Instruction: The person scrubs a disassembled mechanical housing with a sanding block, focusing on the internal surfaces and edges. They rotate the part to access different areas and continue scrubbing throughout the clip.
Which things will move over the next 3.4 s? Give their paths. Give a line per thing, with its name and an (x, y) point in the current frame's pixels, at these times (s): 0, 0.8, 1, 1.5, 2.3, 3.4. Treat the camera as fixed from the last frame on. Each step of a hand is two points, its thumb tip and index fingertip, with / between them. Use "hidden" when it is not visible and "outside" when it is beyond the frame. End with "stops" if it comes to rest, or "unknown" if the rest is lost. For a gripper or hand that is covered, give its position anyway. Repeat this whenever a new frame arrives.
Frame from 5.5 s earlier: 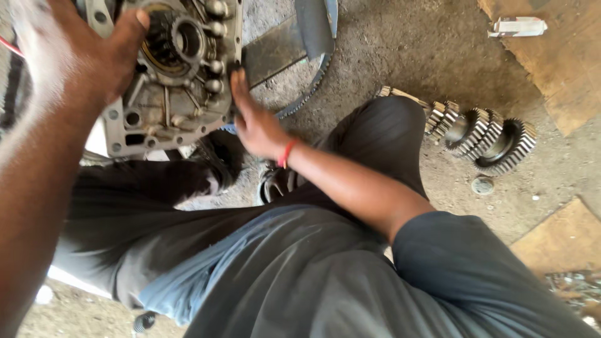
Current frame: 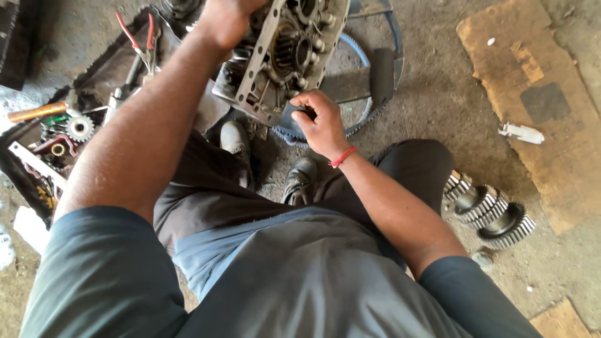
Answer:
grey metal gearbox housing: (286, 47) (290, 32) (297, 27) stops
dark grey sanding block: (299, 113) outside outside outside outside outside
left hand: (256, 4)/outside (276, 13)/outside (287, 37)/outside (285, 47)/outside stops
right hand: (298, 116)/(300, 107) outside outside outside outside outside

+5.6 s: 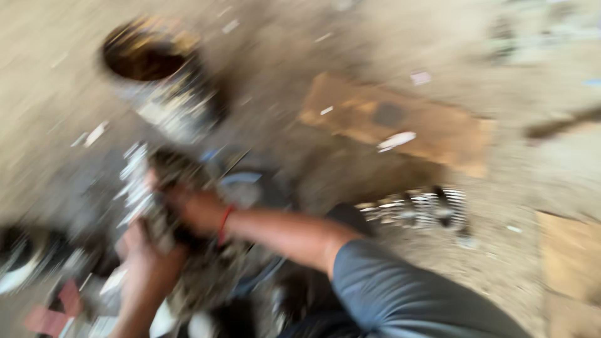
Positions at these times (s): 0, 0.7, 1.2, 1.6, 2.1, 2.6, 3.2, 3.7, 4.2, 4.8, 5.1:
grey metal gearbox housing: (183, 230) (186, 220) (194, 210) (203, 215) (208, 219) (210, 218) (212, 216) stops
dark grey sanding block: (161, 199) (211, 191) (237, 187) (236, 181) (239, 181) stops
left hand: (184, 247)/(146, 219) (175, 232)/(137, 216) (204, 225)/(163, 206) (203, 202)/(164, 190) (208, 202)/(169, 194) (213, 201)/(174, 193) (204, 202)/(175, 199) (206, 203)/(176, 196) stops
right hand: (171, 194)/(144, 177) (233, 201)/(229, 192) (245, 189)/(239, 178) (240, 195)/(229, 185) (250, 197)/(237, 188) (250, 192)/(241, 186) (249, 192)/(244, 186) (250, 191)/(243, 188) (245, 196)/(239, 190) (247, 191)/(243, 187) (248, 192)/(241, 188)

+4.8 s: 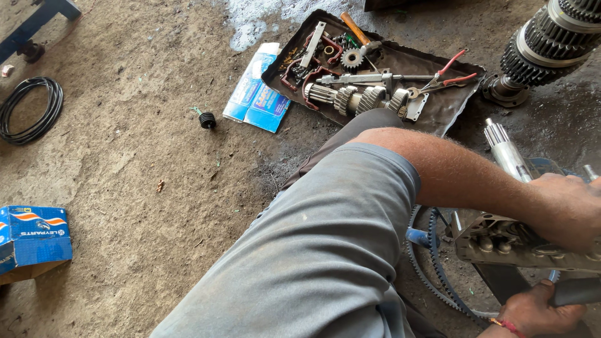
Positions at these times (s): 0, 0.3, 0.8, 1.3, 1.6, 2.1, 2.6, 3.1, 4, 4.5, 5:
grey metal gearbox housing: (547, 252) (548, 251) (548, 251) (552, 251) (554, 250) (574, 247) outside (598, 243) (594, 241) (592, 241) (588, 236)
dark grey sanding block: (573, 290) (575, 290) (575, 291) (577, 290) (577, 291) (578, 293) (578, 292) (583, 297) outside outside outside
left hand: (588, 251)/outside (589, 249)/outside outside (600, 259)/outside (598, 257)/outside (589, 247)/outside (585, 248)/outside (577, 251)/outside (549, 226)/outside (543, 225)/outside (545, 220)/outside
right hand: (546, 284)/(558, 283) (545, 286)/(558, 280) (545, 285)/(563, 278) (543, 285)/(560, 281) (542, 285)/(558, 283) (547, 284)/(568, 284) (551, 281)/(575, 288) (566, 280)/(585, 282) outside outside outside

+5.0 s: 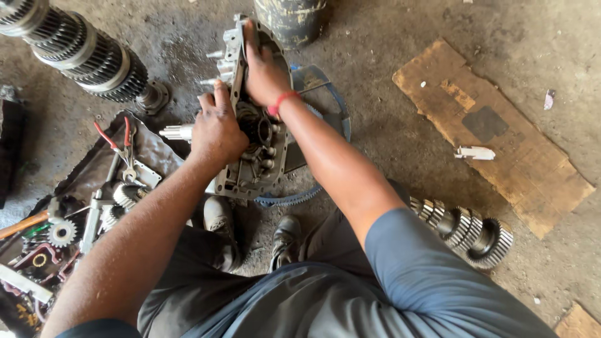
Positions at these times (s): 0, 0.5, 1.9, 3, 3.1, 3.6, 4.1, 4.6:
dark grey sanding block: (246, 39) (244, 75) (248, 61) (234, 93) (230, 136) (226, 134) (228, 94) (232, 84)
left hand: (235, 134)/(211, 80) (237, 133)/(210, 77) (245, 131)/(214, 82) (213, 104)/(215, 85) stops
right hand: (260, 82)/(252, 29) (263, 89)/(245, 38) (259, 86)/(245, 40) (246, 128)/(231, 92) (245, 148)/(234, 108) (244, 157)/(234, 115) (254, 134)/(243, 86) (248, 108)/(241, 95)

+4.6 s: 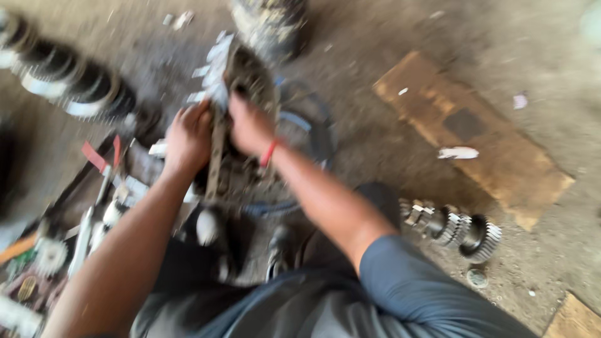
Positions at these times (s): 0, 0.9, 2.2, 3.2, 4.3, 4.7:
dark grey sanding block: (222, 96) (221, 90) (212, 143) (216, 196) stops
right hand: (238, 118)/(231, 106) (241, 114)/(230, 109) (242, 175)/(218, 139) (243, 206)/(208, 178) (240, 206)/(209, 180) (238, 206)/(209, 176)

